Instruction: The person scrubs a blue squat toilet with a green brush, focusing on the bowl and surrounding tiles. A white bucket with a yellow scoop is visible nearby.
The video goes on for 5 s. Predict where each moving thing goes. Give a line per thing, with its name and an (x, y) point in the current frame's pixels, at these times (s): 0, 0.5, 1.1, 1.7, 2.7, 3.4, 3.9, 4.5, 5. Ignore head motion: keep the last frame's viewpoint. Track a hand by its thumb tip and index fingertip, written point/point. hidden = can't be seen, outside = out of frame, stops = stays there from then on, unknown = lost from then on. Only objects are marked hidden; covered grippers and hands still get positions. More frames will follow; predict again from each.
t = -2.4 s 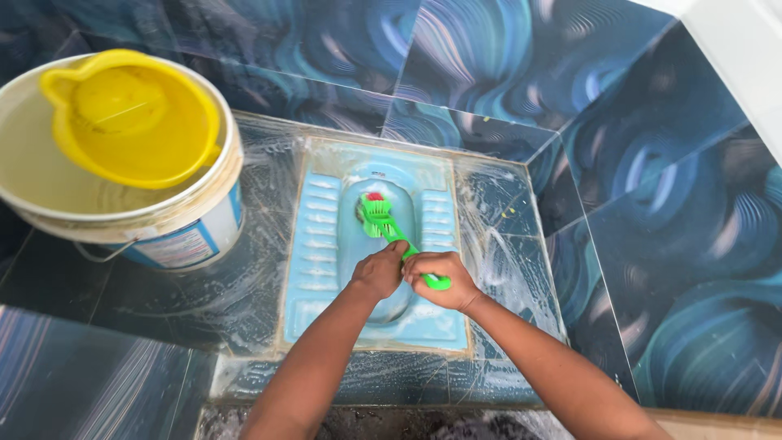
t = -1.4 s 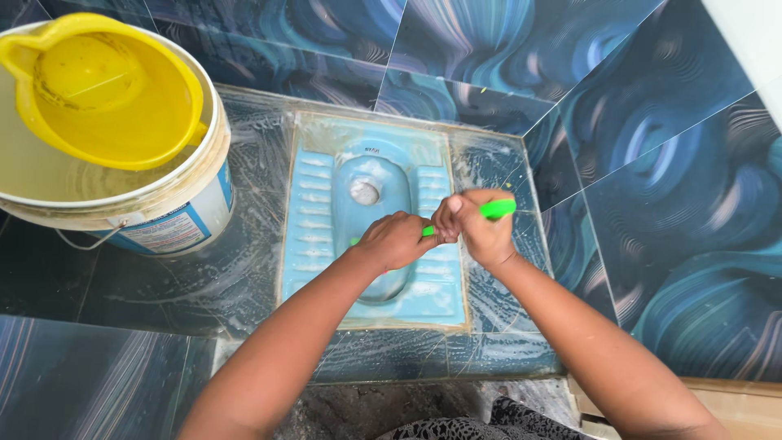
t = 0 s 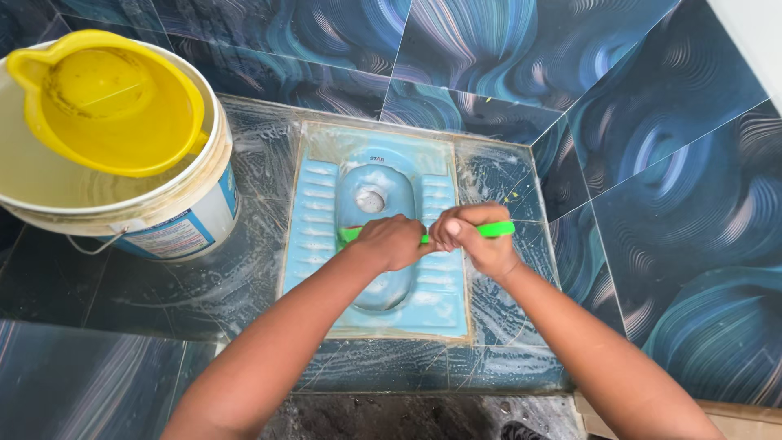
green toilet brush: (424, 237) (433, 229) (409, 224) (431, 227) (409, 229) (425, 235) (425, 229) (462, 257) (400, 229)
left hand: (423, 251)/(409, 246) (446, 243)/(418, 244) (408, 250)/(410, 230) (452, 233)/(418, 237) (426, 244)/(398, 243) (433, 247)/(413, 244) (443, 234)/(403, 249) (492, 263)/(472, 254) (385, 240)/(385, 239)
right hand: (449, 227)/(453, 248) (467, 203)/(472, 232) (409, 241)/(427, 250) (433, 181)/(445, 211) (411, 218)/(422, 240) (431, 219)/(439, 242) (426, 180)/(438, 206) (564, 229)/(551, 246) (402, 269)/(401, 261)

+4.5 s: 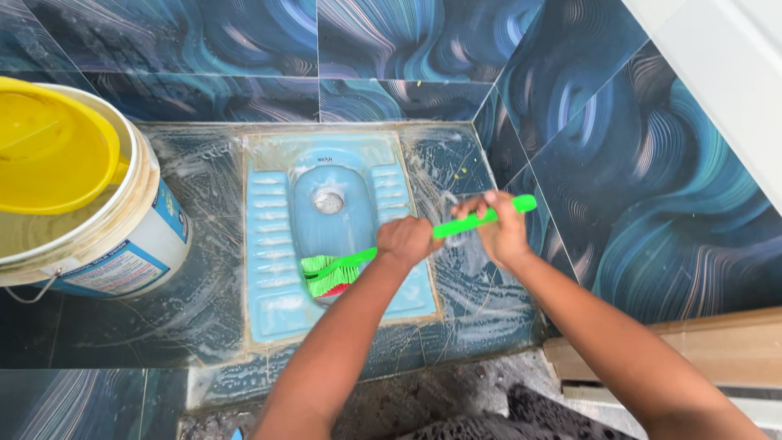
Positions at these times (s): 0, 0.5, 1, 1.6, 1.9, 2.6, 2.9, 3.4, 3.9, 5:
green toilet brush: (409, 242) (351, 226) (333, 238) (368, 211) (351, 219) (358, 235) (345, 223) (333, 229) (347, 238) (347, 279)
left hand: (441, 243)/(423, 238) (342, 240)/(342, 240) (326, 254)/(330, 248) (362, 214)/(365, 208) (341, 227)/(344, 225) (363, 254)/(359, 252) (355, 248)/(354, 235) (335, 251)/(337, 238) (358, 258)/(354, 256) (358, 274)/(350, 264)
right hand: (491, 198)/(485, 216) (355, 264)/(352, 256) (366, 278)/(331, 271) (389, 237)/(367, 220) (365, 256)/(345, 245) (380, 255)/(368, 258) (365, 258)/(342, 257) (341, 272)/(335, 265) (363, 283)/(348, 277) (335, 332)/(327, 297)

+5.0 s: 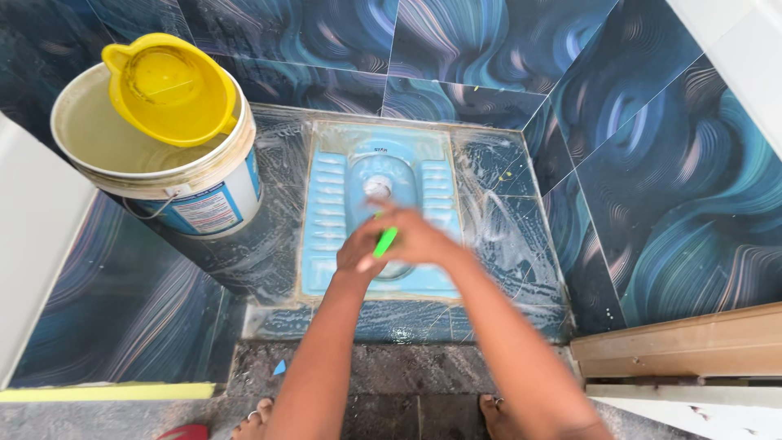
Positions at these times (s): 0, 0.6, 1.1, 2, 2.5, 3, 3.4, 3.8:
green toilet brush: (381, 244) (423, 228) (410, 237) (420, 237) (415, 225) (435, 224) (400, 226) (404, 225)
left hand: (391, 249)/(385, 242) (428, 241)/(421, 240) (416, 252)/(415, 251) (421, 257)/(422, 252) (425, 241)/(421, 242) (448, 239)/(447, 239) (408, 242)/(411, 238) (422, 236)/(416, 228)
right hand: (366, 276)/(363, 246) (461, 199)/(481, 191) (439, 237)/(444, 240) (449, 233)/(453, 236) (440, 221)/(443, 222) (480, 194)/(481, 193) (431, 254)/(431, 216) (445, 248)/(446, 215)

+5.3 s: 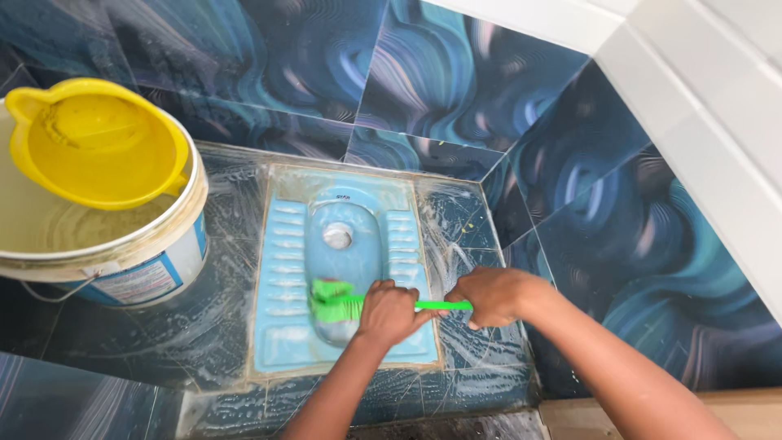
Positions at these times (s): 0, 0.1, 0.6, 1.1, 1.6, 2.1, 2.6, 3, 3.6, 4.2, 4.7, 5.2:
green toilet brush: (403, 304) (403, 297) (403, 298) (410, 281) (408, 286) (409, 292) (413, 293) (381, 261) (383, 268) (386, 277) (386, 275) (387, 268)
left hand: (435, 318)/(404, 306) (430, 307)/(404, 299) (431, 308)/(394, 304) (442, 299)/(414, 288) (426, 295)/(414, 289) (423, 300)/(405, 296) (436, 309)/(413, 292) (415, 291)/(399, 277) (412, 303)/(395, 289) (420, 304)/(398, 286) (425, 304)/(402, 286) (416, 295)/(399, 280)
right hand: (476, 325)/(448, 303) (477, 309)/(449, 299) (465, 313)/(453, 309) (472, 303)/(459, 300) (472, 311)/(450, 301) (475, 305)/(456, 299) (485, 310)/(471, 310) (440, 306)/(433, 302) (437, 314)/(430, 311) (447, 319)/(430, 319) (439, 314)/(430, 310) (423, 304)/(396, 308)

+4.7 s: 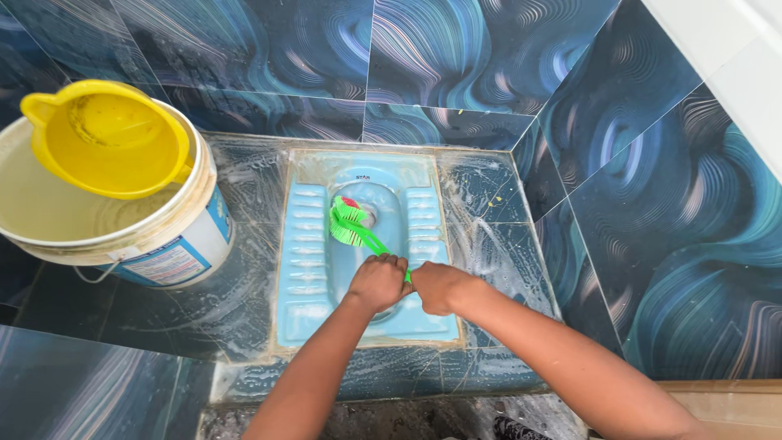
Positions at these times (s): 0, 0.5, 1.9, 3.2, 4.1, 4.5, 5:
green toilet brush: (382, 253) (383, 246) (398, 258) (365, 244) (424, 243) (428, 262) (385, 246)
left hand: (424, 283)/(402, 264) (414, 273)/(399, 257) (439, 261)/(409, 254) (374, 260)/(364, 256) (447, 232)/(435, 234) (460, 265)/(444, 258) (406, 275)/(396, 260)
right hand: (434, 293)/(427, 289) (418, 283)/(392, 286) (446, 267)/(437, 258) (320, 283)/(325, 278) (473, 141)/(486, 163) (507, 242)/(503, 243) (419, 304)/(418, 284)

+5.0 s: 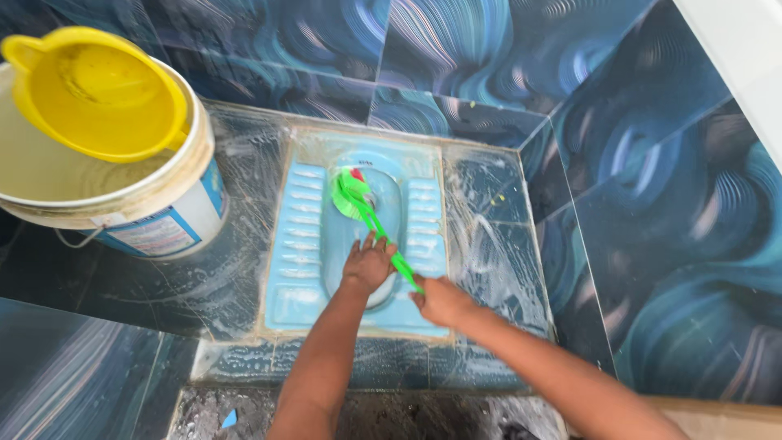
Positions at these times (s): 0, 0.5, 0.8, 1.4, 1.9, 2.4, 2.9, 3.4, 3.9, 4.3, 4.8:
green toilet brush: (381, 238) (378, 232) (386, 213) (389, 258) (380, 245) (396, 234) (362, 240) (416, 244) (378, 241) (377, 286) (330, 259)
left hand: (399, 268)/(390, 254) (384, 261)/(385, 242) (406, 252)/(407, 223) (416, 295)/(412, 293) (367, 256)/(359, 239) (408, 257)/(414, 258) (372, 239)/(363, 237) (421, 245)/(404, 249) (398, 257)/(399, 242) (399, 291)/(401, 272) (377, 272)/(371, 269)
right hand: (412, 297)/(412, 278) (393, 288)/(398, 271) (411, 249)/(406, 251) (451, 317)/(430, 290) (385, 297)/(390, 281) (394, 269)/(400, 272) (355, 267)/(362, 264) (440, 291)/(449, 282) (430, 287)/(421, 253) (463, 308)/(447, 295) (423, 302)/(393, 283)

